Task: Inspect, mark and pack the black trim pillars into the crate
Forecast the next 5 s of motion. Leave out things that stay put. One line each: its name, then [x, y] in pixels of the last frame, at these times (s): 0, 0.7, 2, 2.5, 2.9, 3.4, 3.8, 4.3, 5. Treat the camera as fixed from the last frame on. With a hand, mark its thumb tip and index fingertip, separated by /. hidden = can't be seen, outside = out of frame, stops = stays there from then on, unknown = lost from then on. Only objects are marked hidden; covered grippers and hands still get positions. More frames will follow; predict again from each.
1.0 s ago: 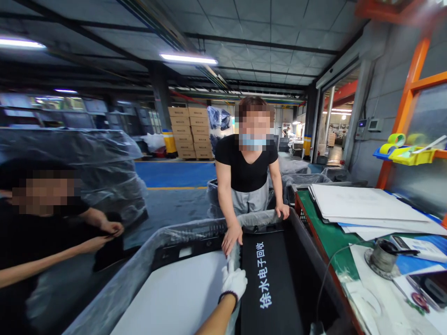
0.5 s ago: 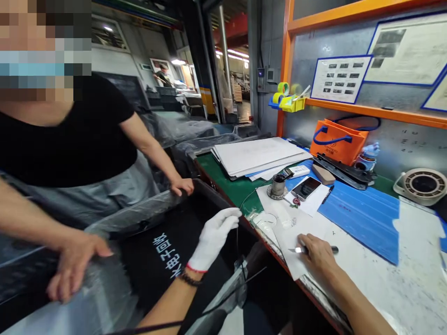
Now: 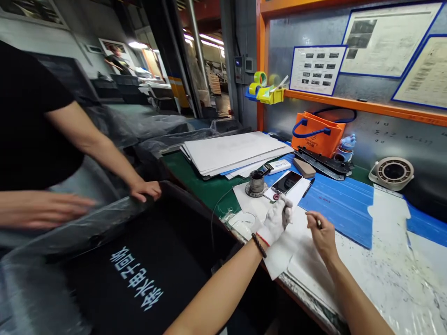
black utility knife: [316, 221] [328, 226] [326, 230] [340, 221] [339, 222] [320, 216] [313, 210] [308, 216] [309, 217]
left hand: [285, 193]/[294, 204] [279, 193]/[297, 191] [290, 195]/[291, 205] [304, 203]/[307, 200] [315, 212]/[315, 214] [311, 220]/[311, 221] [314, 211]/[313, 214] [304, 203]/[304, 204] [299, 200]/[297, 205]
right hand: [308, 215]/[305, 215] [344, 210]/[324, 205] [332, 210]/[327, 205] [333, 199]/[332, 207] [334, 204]/[329, 207] [312, 215]/[312, 219] [311, 215]/[309, 215] [306, 220]/[305, 221] [311, 221]/[308, 218]

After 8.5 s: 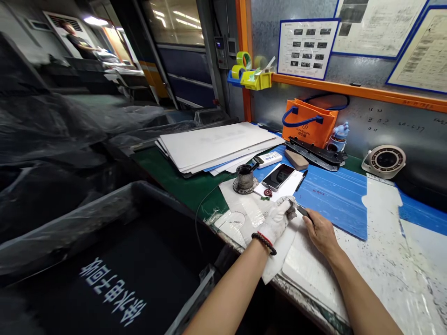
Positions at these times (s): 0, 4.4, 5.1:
black utility knife: [305, 213] hidden outside
left hand: [295, 198]/[292, 200] outside outside/[282, 322]

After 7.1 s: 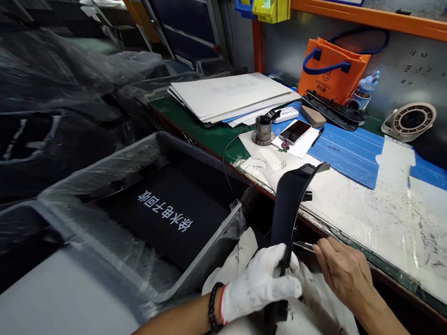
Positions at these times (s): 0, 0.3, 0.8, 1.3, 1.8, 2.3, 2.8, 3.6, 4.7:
black utility knife: [310, 248] [308, 260] [303, 254] [299, 248] [294, 243] [287, 246] [296, 215] [290, 119] [333, 220]
black trim pillar: [286, 228] [285, 233] [286, 217] [267, 183] [247, 171] [254, 178] [219, 178] [186, 189] [239, 194]
black marker pen: [272, 115] [272, 115] [272, 115] [272, 115] [272, 115] [272, 115] [272, 115] [300, 128] [320, 206]
left hand: [303, 287]/[294, 273] [305, 298]/[293, 278] [290, 276]/[287, 269] [254, 196]/[265, 191] [226, 171]/[226, 183] [234, 173]/[238, 180] [195, 177]/[203, 183] [155, 194]/[186, 186] [222, 208]/[237, 204]
right hand: [316, 247]/[322, 261] [316, 259]/[321, 275] unknown

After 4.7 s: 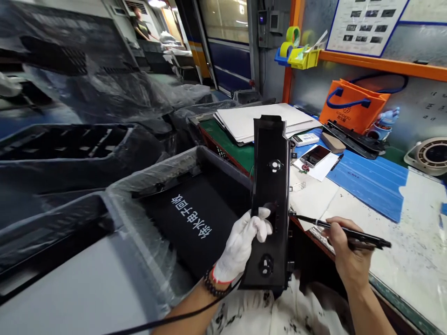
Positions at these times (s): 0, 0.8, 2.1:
black utility knife: [358, 244] [350, 251] [328, 263]
black trim pillar: [270, 207] [266, 216] [257, 211]
black marker pen: [341, 231] [352, 246] [324, 255]
left hand: [257, 217]/[267, 216] [259, 212]/[264, 225] [242, 204]/[254, 205]
right hand: [333, 225]/[327, 227] [326, 230]/[323, 222] [306, 247]/[304, 246]

